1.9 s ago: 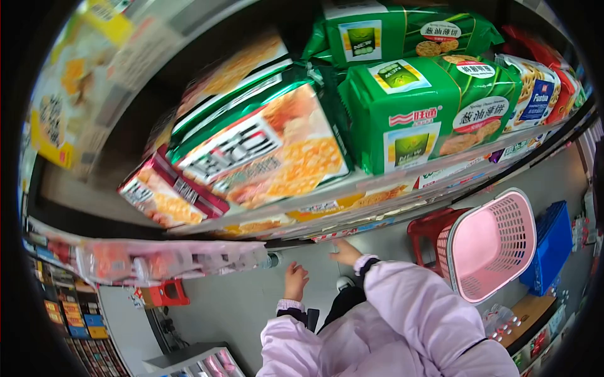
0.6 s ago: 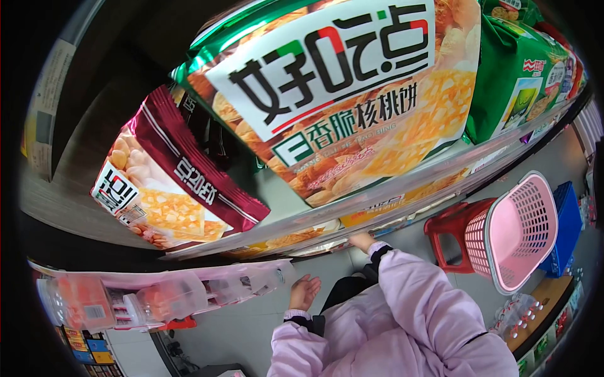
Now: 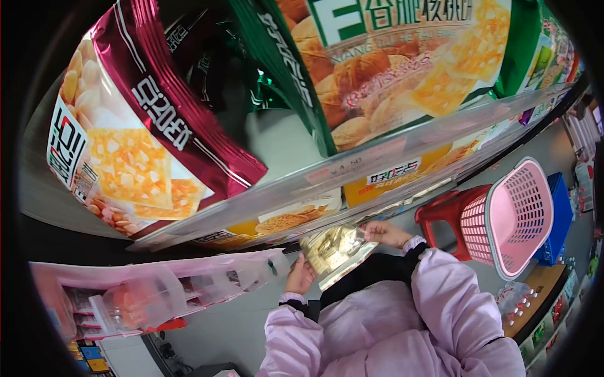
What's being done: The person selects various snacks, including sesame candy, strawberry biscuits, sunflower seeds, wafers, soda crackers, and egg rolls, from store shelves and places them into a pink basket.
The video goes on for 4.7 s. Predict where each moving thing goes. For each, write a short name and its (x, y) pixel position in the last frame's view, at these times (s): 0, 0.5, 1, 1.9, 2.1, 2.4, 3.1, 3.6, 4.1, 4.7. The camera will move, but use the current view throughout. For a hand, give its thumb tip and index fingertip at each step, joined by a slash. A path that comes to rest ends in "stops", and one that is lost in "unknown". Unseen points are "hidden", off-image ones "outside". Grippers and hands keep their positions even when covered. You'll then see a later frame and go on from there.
gold soda cracker bag: (336, 253) (331, 284) (463, 287) (525, 210) (512, 206) (496, 213) (504, 217) stops
gold soda cracker bag: hidden hidden hidden hidden hidden hidden hidden hidden (367, 222) (430, 272)
left hand: (300, 256)/(311, 252) (303, 292)/(306, 287) (436, 308)/(431, 298) (505, 208)/(506, 213) (502, 217)/(501, 213) (487, 221)/(483, 221) (374, 255)/(370, 247) (343, 219)/(337, 215) (337, 221)/(335, 215) (394, 314)/(389, 303)
right hand: (365, 239)/(367, 238) (376, 301)/(376, 301) (503, 307)/(500, 305) (532, 228)/(533, 232) (517, 225)/(518, 231) (492, 242)/(490, 243) (466, 225)/(458, 212) (390, 203)/(391, 197) (386, 201)/(387, 187) (464, 301)/(458, 280)

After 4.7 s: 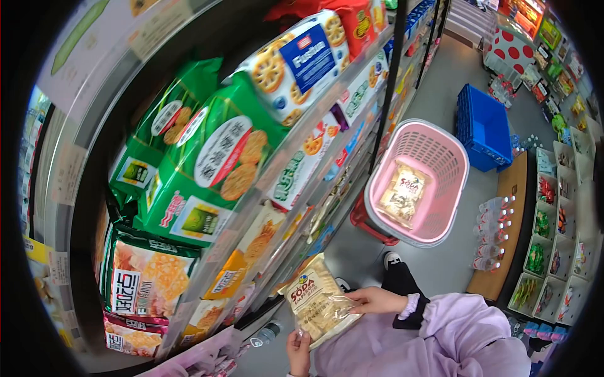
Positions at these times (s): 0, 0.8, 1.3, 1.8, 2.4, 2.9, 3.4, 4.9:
gold soda cracker bag: (318, 302) (415, 186) (404, 189) stops
gold soda cracker bag: hidden hidden hidden hidden hidden (311, 234) (329, 249) (415, 179)
left hand: (308, 338)/(306, 330) (406, 185)/(402, 178) (395, 192)/(390, 187) (332, 242)/(327, 237) (301, 233)/(300, 237) (293, 241)/(290, 238) (307, 283)/(313, 282) (392, 193)/(387, 190)
right hand: (352, 313)/(342, 298) (443, 196)/(444, 186) (413, 212)/(410, 203) (376, 197)/(367, 186) (320, 200)/(319, 193) (315, 213)/(314, 209) (356, 271)/(350, 266) (414, 204)/(423, 188)

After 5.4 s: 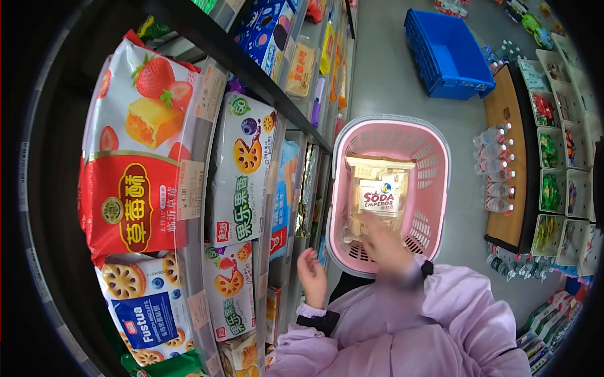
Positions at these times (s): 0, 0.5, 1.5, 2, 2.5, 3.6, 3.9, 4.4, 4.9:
orange and green rice cracker bag: hidden hidden (330, 307) (392, 238) (375, 187) (377, 191) (375, 192) stops
red-edged rice cracker bag: hidden hidden hidden hidden hidden hidden hidden (305, 258) (302, 301)
left hand: (316, 261)/(310, 249) (295, 231)/(299, 235) (337, 339)/(339, 334) (386, 305)/(385, 287) (375, 240)/(365, 220) (300, 200)/(303, 200) (296, 221)/(299, 221) (299, 289)/(299, 289) (297, 327)/(296, 323)
right hand: (365, 239)/(362, 216) (319, 263)/(316, 256) (374, 312)/(366, 296) (413, 267)/(401, 258) (386, 212)/(386, 204) (356, 235)/(350, 220) (356, 244)/(349, 230) (347, 310)/(337, 300) (313, 287)/(312, 289)

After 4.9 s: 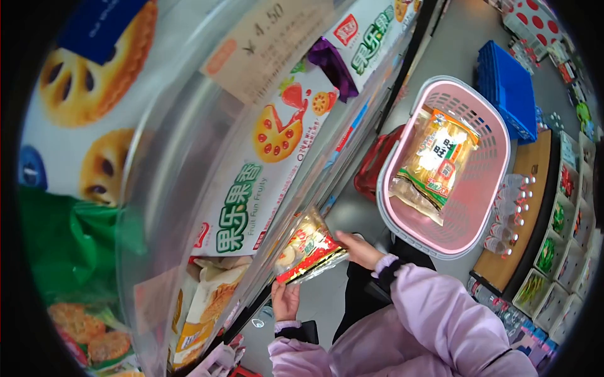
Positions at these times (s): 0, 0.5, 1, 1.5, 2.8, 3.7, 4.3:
red-edged rice cracker bag: (307, 249) (300, 250) (315, 270) (376, 297) (477, 159) (469, 180) (489, 184)
left hand: (282, 284)/(282, 277) (264, 268)/(272, 263) (295, 305)/(299, 296) (372, 348)/(365, 332) (509, 210)/(501, 174) (493, 227)/(485, 194) (515, 252)/(507, 229)
right hand: (339, 231)/(326, 238) (314, 245)/(317, 234) (343, 299)/(341, 275) (438, 335)/(429, 306) (485, 209)/(494, 188) (512, 183)/(511, 153) (527, 219)/(524, 196)

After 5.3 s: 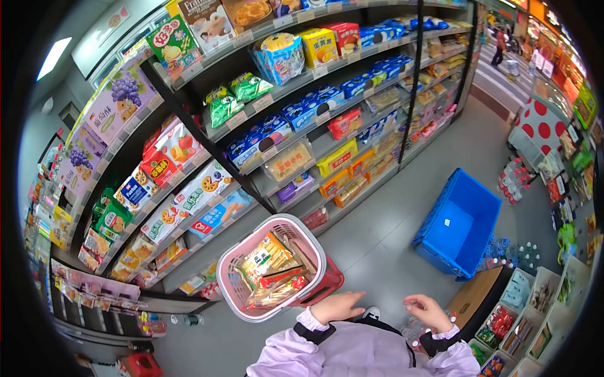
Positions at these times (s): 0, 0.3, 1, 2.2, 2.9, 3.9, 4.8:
purple blueberry pastry pack: (295, 187) (295, 187) hidden (315, 187) (349, 251) (193, 346) (174, 282)
left hand: (362, 310)/(362, 293) (350, 266)/(347, 252) (291, 198)/(291, 197) (303, 197)/(294, 200) (337, 272)/(329, 266) (191, 359)/(193, 357) (169, 289)/(169, 285)
right hand: (409, 309)/(407, 301) (396, 260)/(391, 255) (324, 186)/(321, 184) (340, 185)/(342, 184) (388, 253)/(388, 246) (209, 347)/(210, 342) (179, 279)/(181, 276)

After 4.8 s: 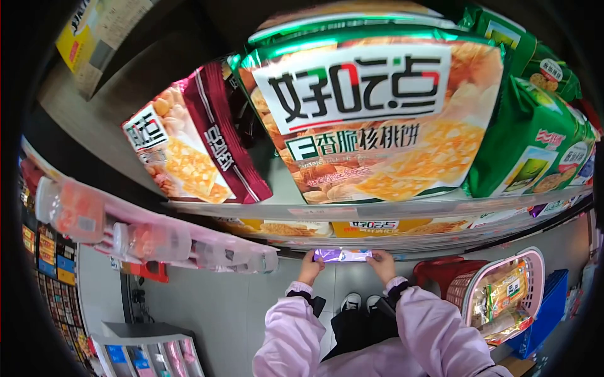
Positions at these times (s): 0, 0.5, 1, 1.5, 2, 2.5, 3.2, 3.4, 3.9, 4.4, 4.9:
left hand: (321, 259)/(319, 250) (304, 252)/(297, 238) unknown
right hand: (367, 259)/(370, 253) (338, 259)/(343, 251) unknown

